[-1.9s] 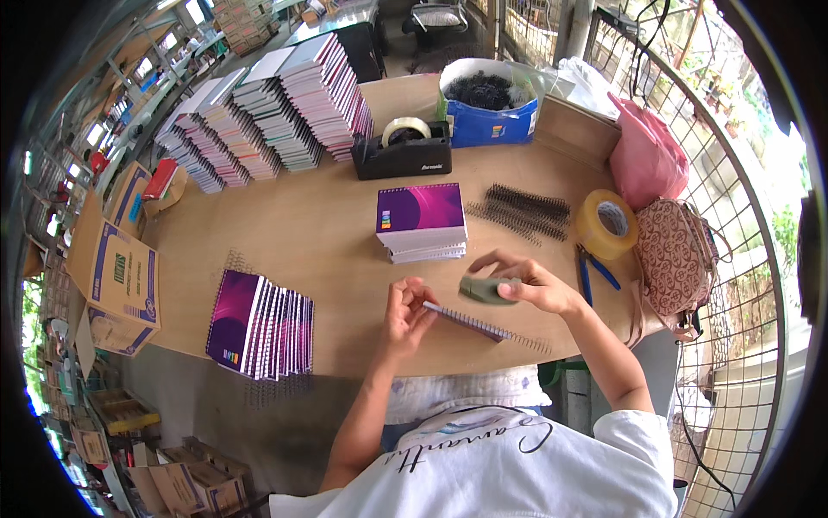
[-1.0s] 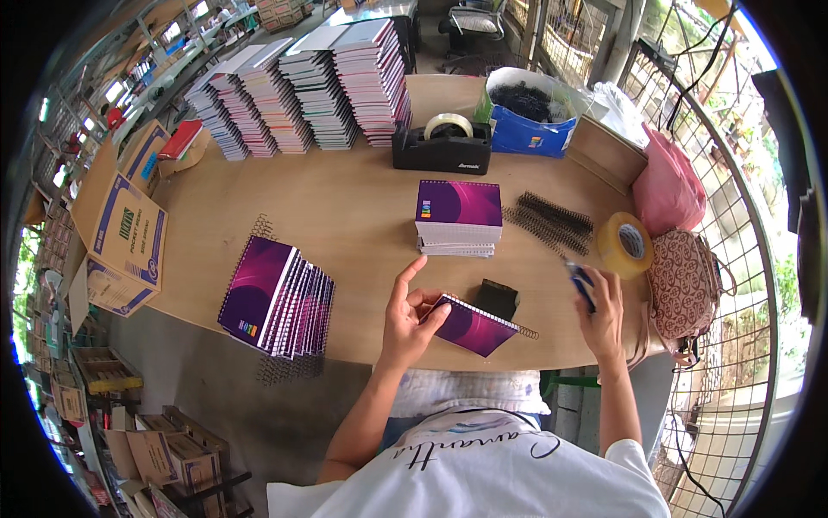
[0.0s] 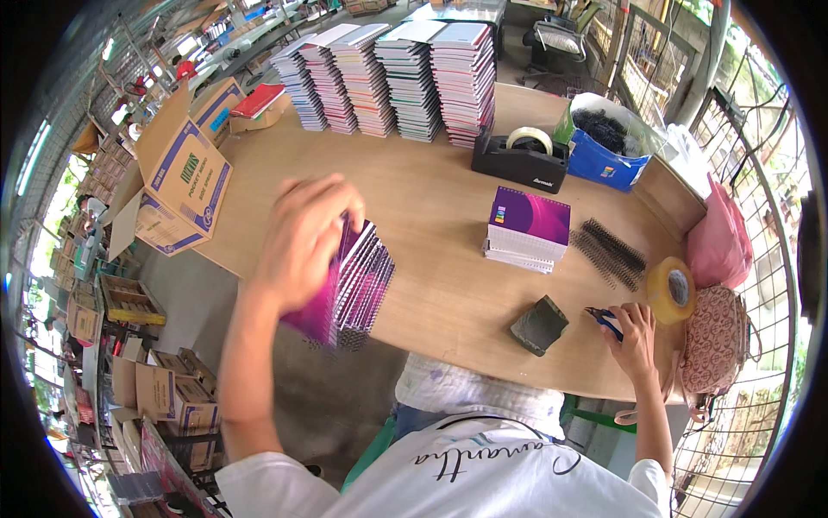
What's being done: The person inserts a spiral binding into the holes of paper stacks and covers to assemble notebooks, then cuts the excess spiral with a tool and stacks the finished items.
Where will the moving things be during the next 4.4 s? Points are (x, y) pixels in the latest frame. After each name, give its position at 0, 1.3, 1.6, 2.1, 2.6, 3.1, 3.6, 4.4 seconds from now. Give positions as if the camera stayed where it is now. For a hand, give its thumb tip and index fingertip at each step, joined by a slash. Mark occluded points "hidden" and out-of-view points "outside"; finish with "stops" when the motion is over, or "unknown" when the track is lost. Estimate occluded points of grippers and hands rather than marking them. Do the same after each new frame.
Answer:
blue-handled cutting pliers: (604, 321) (641, 316) stops
purple notebook: (317, 291) (320, 252) stops
left hand: (336, 226)/(348, 225) (522, 244)/(561, 224) (521, 242)/(558, 224) (520, 239)/(558, 224) (520, 236)/(557, 224) (525, 227)/(562, 212) (523, 226)/(566, 197) (524, 225)/(568, 191)
right hand: (607, 330)/(614, 309) (563, 351)/(582, 307) (558, 351)/(575, 303) (557, 352)/(573, 302) (558, 355)/(574, 303) (581, 311)/(595, 276) (538, 230)/(554, 226) (539, 228)/(549, 225)

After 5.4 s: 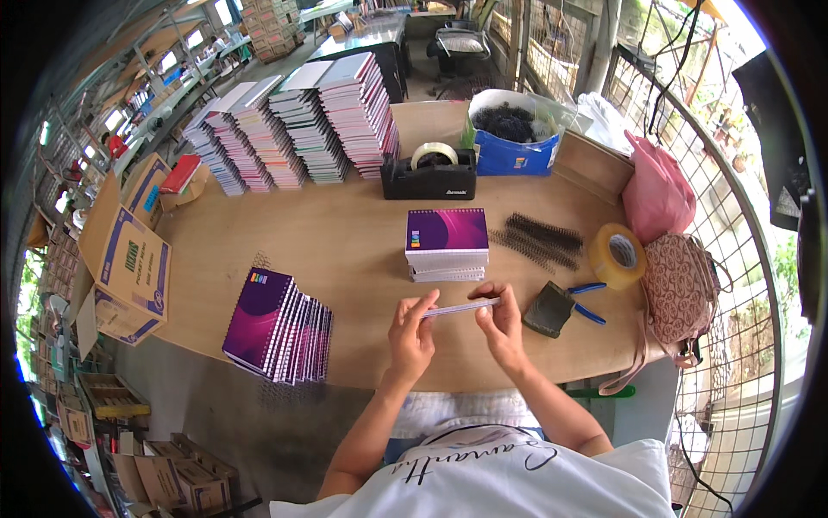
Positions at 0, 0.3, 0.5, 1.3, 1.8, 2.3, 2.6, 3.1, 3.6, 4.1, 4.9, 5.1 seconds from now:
dark green rubber pad: (549, 310) (549, 310) (549, 310) (549, 310) (549, 310) (549, 310) (549, 310) (557, 276) (524, 300) (500, 324) (475, 315) (471, 306)
purple notebook: (459, 307) (456, 311) (465, 313) (457, 318) (450, 319) (453, 323) (452, 329) (447, 335) (460, 330) (470, 332) (478, 339) (480, 336)
black spiral coil: hidden hidden (522, 242) (518, 299) (512, 310) (501, 320) (500, 330) (515, 323) (530, 352) (507, 344) (492, 339) (491, 330)
left hand: (435, 317)/(425, 288) (442, 318)/(439, 303) (448, 315)/(447, 307) (444, 316)/(436, 310) (439, 317)/(430, 311) (442, 322)/(433, 316) (442, 331)/(431, 325) (454, 337)/(425, 323) (466, 332)/(438, 315) (479, 334)/(450, 313) (452, 324)/(433, 293) (452, 322)/(432, 292)
right hand: (476, 305)/(479, 294) (486, 292)/(487, 295) (509, 240)/(510, 234) (510, 302)/(503, 295) (501, 318)/(494, 311) (487, 327)/(491, 313) (483, 341)/(483, 327) (550, 308)/(552, 267) (522, 310)/(505, 300) (506, 325)/(498, 317) (482, 318)/(477, 313) (479, 311)/(472, 304)

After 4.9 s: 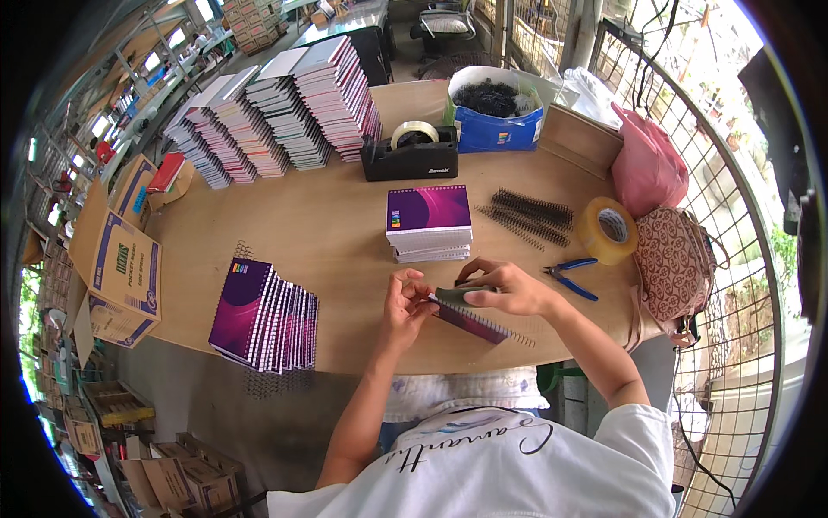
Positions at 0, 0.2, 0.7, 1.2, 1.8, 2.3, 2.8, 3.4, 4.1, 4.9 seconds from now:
dark green rubber pad: (461, 295) (456, 286) (466, 308) (466, 308) (466, 308) (466, 307) (540, 264) (548, 263) stops
blue-handled cutting pliers: (567, 275) (567, 275) (562, 281) (420, 291) (522, 278) (597, 268) stops
purple notebook: (468, 320) (470, 317) (453, 327) (445, 338) (235, 299) (238, 308) stops
purple notebook: (428, 207) (428, 207) (428, 207) (428, 207) (428, 207) (428, 207) (428, 207) (435, 214) (430, 278) (452, 294)
black spiral coil: (481, 320) (480, 310) (462, 312) (455, 325) (202, 289) hidden hidden hidden hidden hidden
black spiral coil: hidden hidden hidden hidden hidden hidden hidden hidden (508, 218) (528, 262)
left hand: (440, 305)/(419, 275) (439, 304)/(418, 274) (422, 313)/(391, 266) (413, 318)/(377, 268) (199, 335)/(184, 316) (390, 292)/(378, 253) (438, 240)/(473, 223) (441, 228)/(465, 212) (405, 288)/(388, 258) (429, 295)/(432, 288)
right hand: (469, 299)/(465, 294) (465, 291)/(459, 284) (569, 293)/(578, 267) (464, 303)/(443, 287) (545, 274)/(546, 253) (476, 338)/(471, 307) (536, 308)/(537, 277) (510, 241)/(508, 215) (514, 225)/(518, 220) (519, 265)/(507, 253)

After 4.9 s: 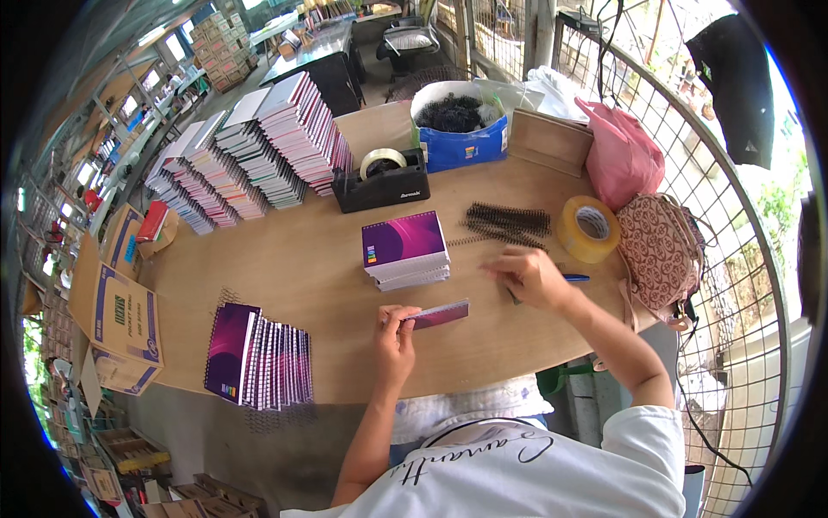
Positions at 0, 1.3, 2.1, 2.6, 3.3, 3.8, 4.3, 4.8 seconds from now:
dark green rubber pad: (515, 290) (515, 290) (494, 260) (485, 295) (470, 300) (466, 307) (451, 301) (459, 310)
blue-handled cutting pliers: (572, 278) (572, 278) (572, 278) (572, 278) (572, 278) (572, 278) (572, 278) (548, 282)
purple notebook: (436, 315) (431, 324) (424, 326) (430, 327) (450, 327) (456, 326) (460, 325) (443, 335)
black spiral coil: (507, 273) (478, 315) (493, 329) (496, 326) (476, 331) (482, 325) (473, 317) (450, 317)
left hand: (413, 318)/(415, 311) (410, 327)/(412, 320) (426, 328)/(401, 320) (431, 328)/(408, 318) (454, 329)/(424, 314) (458, 321)/(430, 305) (430, 318)/(416, 302) (413, 326)/(375, 288)
right hand: (498, 277)/(484, 267) (464, 325)/(468, 312) (485, 286)/(504, 259) (498, 301)/(478, 297) (485, 304)/(468, 302) (478, 301)/(461, 300) (462, 307)/(453, 296) (547, 287)/(554, 262)

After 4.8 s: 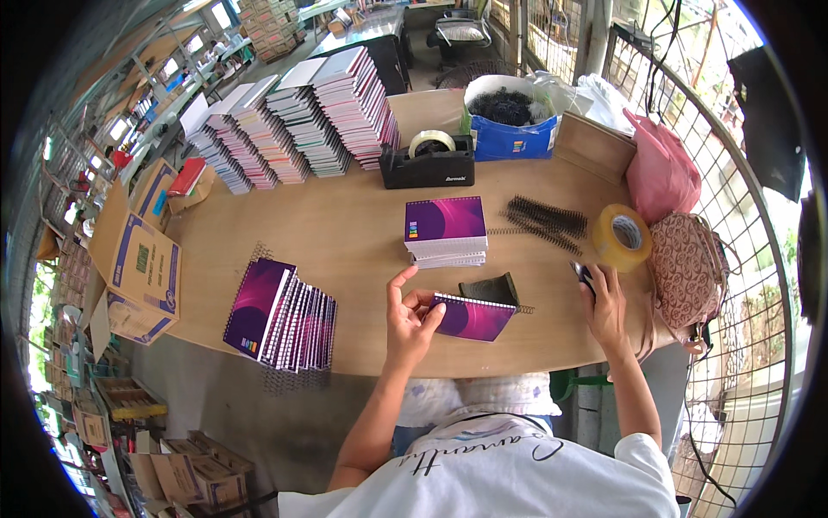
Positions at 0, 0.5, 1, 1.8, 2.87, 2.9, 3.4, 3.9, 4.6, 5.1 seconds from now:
dark green rubber pad: (489, 291) (489, 291) (489, 291) (489, 291) (489, 291) (489, 291) (489, 291) (489, 291) (560, 291) (575, 281)
blue-handled cutting pliers: (585, 278) (492, 285) (474, 294) (482, 296) (548, 291) (546, 295) (605, 290) stops
purple notebook: (472, 319) (472, 326) (467, 316) (476, 327) (241, 334) (241, 329) (263, 308) (256, 307) stops
left hand: (444, 306)/(413, 263) (447, 309)/(404, 256) (446, 307)/(406, 257) (447, 306)/(428, 268) (247, 270)/(255, 266) (255, 263)/(261, 260) (174, 334)/(200, 294) (213, 351)/(219, 327) (461, 248)/(489, 223) (458, 247)/(485, 222)
right hand: (577, 289)/(588, 265) (493, 298)/(482, 272) (481, 304)/(480, 273) (491, 303)/(488, 265) (557, 297)/(557, 274) (557, 301)/(557, 278) (399, 297)/(386, 257) (278, 256)/(283, 235) (545, 324)/(549, 269) (511, 301)/(524, 235)

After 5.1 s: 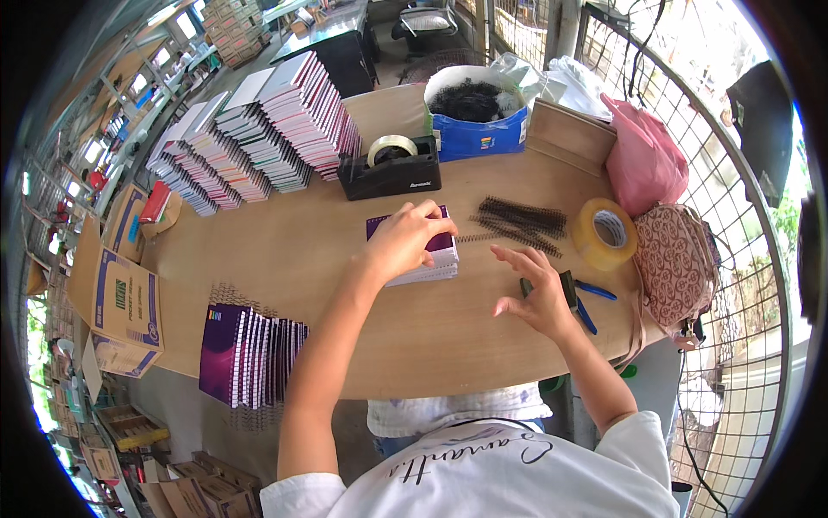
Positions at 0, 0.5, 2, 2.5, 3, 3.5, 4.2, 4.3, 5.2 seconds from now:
dark green rubber pad: (554, 290) (554, 290) (554, 290) (554, 290) (554, 290) (554, 290) (554, 290) (554, 290) (539, 274)
purple notebook: (408, 229) (409, 228) (428, 322) (427, 323) (422, 323) (422, 325) (420, 328) (421, 328) (421, 342)
black spiral coil: hidden hidden (492, 294) (486, 306) (478, 311) (473, 318) (472, 317) (472, 318) (502, 340)
left hand: (427, 262)/(453, 233) (427, 255)/(454, 232) (416, 321)/(407, 312) (414, 322)/(406, 316) (410, 322)/(400, 317) (421, 325)/(399, 318) (425, 325)/(396, 319) (427, 327)/(397, 320) (430, 346)/(395, 329)
right hand: (486, 319)/(495, 247) (479, 285)/(479, 240) (490, 304)/(477, 293) (477, 312)/(469, 304) (470, 320)/(461, 307) (461, 321)/(460, 309) (470, 323)/(471, 314) (464, 323)/(465, 312) (523, 293)/(534, 268)

